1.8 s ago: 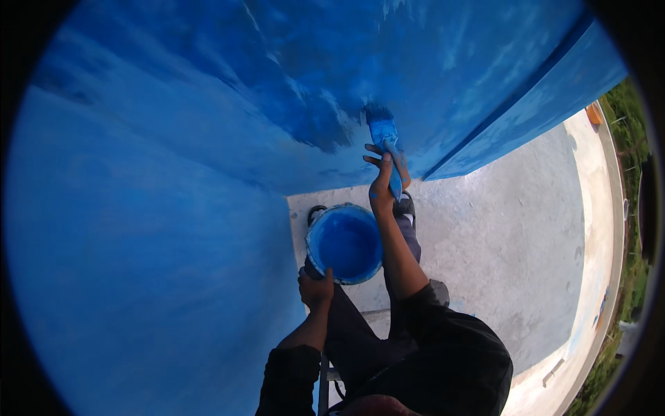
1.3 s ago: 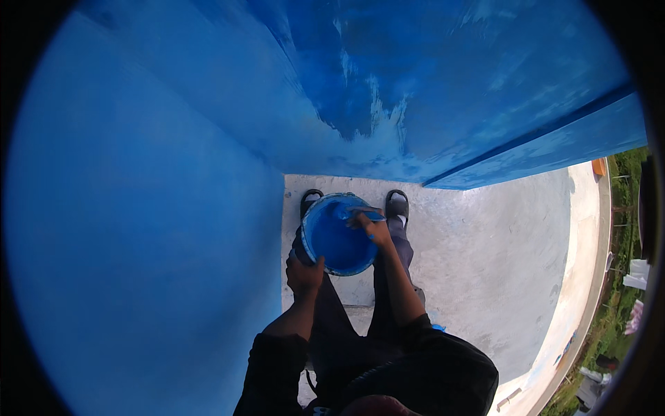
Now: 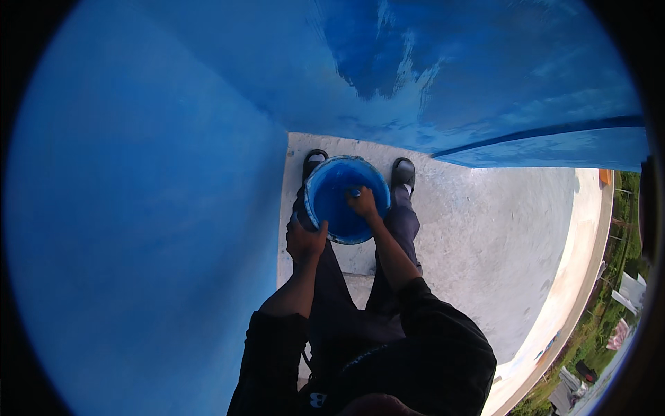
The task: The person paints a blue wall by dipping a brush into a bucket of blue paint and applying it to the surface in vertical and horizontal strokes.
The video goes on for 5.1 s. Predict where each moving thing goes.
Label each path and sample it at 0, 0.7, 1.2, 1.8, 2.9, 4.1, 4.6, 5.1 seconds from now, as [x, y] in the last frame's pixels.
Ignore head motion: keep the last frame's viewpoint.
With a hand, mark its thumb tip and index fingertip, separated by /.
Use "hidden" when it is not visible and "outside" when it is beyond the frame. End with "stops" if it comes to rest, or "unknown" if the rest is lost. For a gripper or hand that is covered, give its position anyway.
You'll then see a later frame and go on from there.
blue paintbrush: [351, 194] [338, 204] [340, 203] [352, 200] [347, 205] [391, 131] [390, 123] [378, 135]
right hand: [346, 193]/[345, 191] [336, 198]/[328, 202] [345, 192]/[336, 197] [346, 196]/[342, 200] [343, 200]/[339, 210] [395, 137]/[393, 127] [396, 131]/[392, 117] [383, 136]/[380, 127]

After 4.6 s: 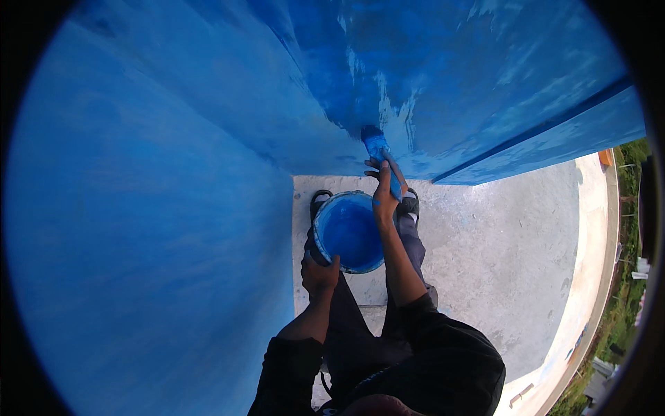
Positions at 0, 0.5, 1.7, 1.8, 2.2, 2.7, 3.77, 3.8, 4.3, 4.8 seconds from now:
blue paintbrush: [381, 157] [374, 169] [378, 159] [380, 162] [379, 166] [388, 171] [415, 126] [415, 126] [409, 128] [407, 152]
right hand: [387, 163]/[383, 151] [378, 169]/[375, 161] [384, 163]/[382, 153] [386, 166]/[384, 156] [388, 170]/[383, 161] [395, 177]/[391, 168] [418, 139]/[415, 120] [420, 137]/[417, 117] [416, 133]/[414, 114] [410, 154]/[409, 144]

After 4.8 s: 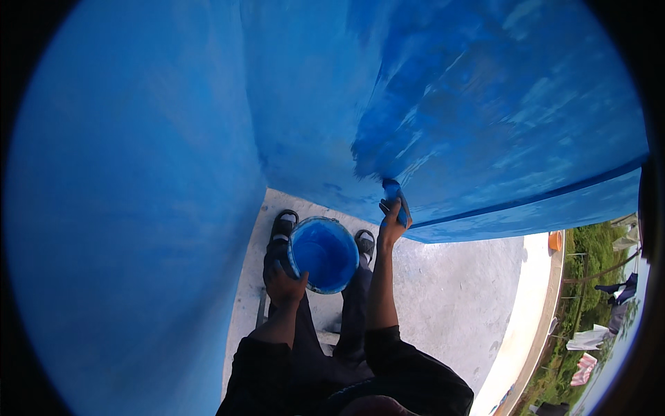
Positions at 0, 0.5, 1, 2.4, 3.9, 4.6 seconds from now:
blue paintbrush: [396, 198] [401, 189] [414, 174] [362, 253] [367, 250] [368, 223]
right hand: [400, 200]/[399, 192] [402, 196]/[405, 184] [414, 183]/[416, 169] [359, 257]/[361, 251] [383, 266]/[367, 248] [370, 233]/[371, 230]

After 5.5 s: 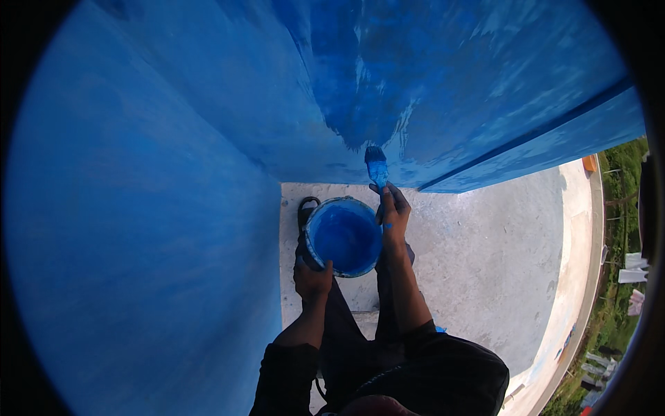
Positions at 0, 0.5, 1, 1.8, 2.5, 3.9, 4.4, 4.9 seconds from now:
blue paintbrush: [379, 175] [374, 168] [374, 178] [359, 216] [418, 234] [414, 265] [382, 271] [381, 269]
bucket of blue paint: [344, 237] [344, 237] [344, 237] [342, 237] [340, 227] [373, 278] [384, 290] [388, 292]
left hand: [330, 263]/[299, 258] [328, 263]/[299, 257] [328, 262]/[300, 258] [331, 261]/[300, 258] [320, 251]/[298, 243] [340, 283]/[328, 280] [357, 297]/[343, 291] [356, 296]/[346, 289]
right hand: [387, 189]/[382, 183] [381, 183]/[379, 176] [381, 195]/[379, 187] [369, 230]/[365, 224] [428, 260]/[422, 246] [427, 282]/[420, 274] [388, 275]/[392, 273] [389, 273]/[392, 267]

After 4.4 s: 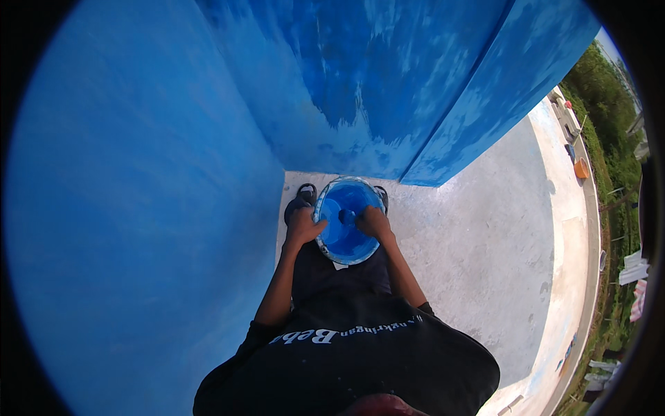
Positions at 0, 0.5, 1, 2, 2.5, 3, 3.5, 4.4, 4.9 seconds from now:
blue paintbrush: [352, 217] [352, 217] [344, 207] [321, 111] [321, 98] [322, 98] [350, 123] [371, 133] [356, 117]
bucket of blue paint: [349, 220] [353, 223] [342, 219] [304, 192] [312, 199] [317, 206] [321, 200] stops
left hand: [325, 221]/[316, 219] [325, 222]/[318, 218] [312, 212]/[302, 214] [284, 213]/[285, 217] [289, 216]/[285, 214] [293, 216]/[286, 207] [296, 213]/[292, 212] [302, 212]/[296, 204] [302, 210]/[293, 196]
right hand: [357, 219]/[361, 220] [358, 219]/[362, 218] [356, 211]/[353, 211] [322, 113]/[323, 117] [323, 106]/[324, 108] [324, 109]/[323, 109] [353, 132]/[350, 135] [371, 141]/[368, 145] [361, 128]/[356, 131]

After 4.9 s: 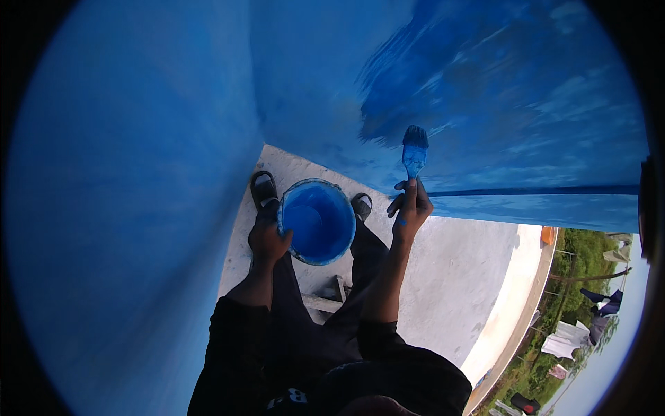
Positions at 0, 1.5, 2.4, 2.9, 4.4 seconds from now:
blue paintbrush: [414, 159] [311, 208] outside [275, 36] [274, 81]
bucket of blue paint: [317, 222] [309, 220] [301, 218] [304, 217] [307, 217]
left hand: [287, 230]/[280, 209] [283, 229]/[272, 213] [274, 226]/[263, 224] [277, 223]/[266, 221] [281, 222]/[268, 221]
right hand: [415, 181]/[403, 176] [322, 214]/[319, 219] [292, 12]/[295, 10] [287, 49]/[281, 54] [276, 86]/[274, 88]

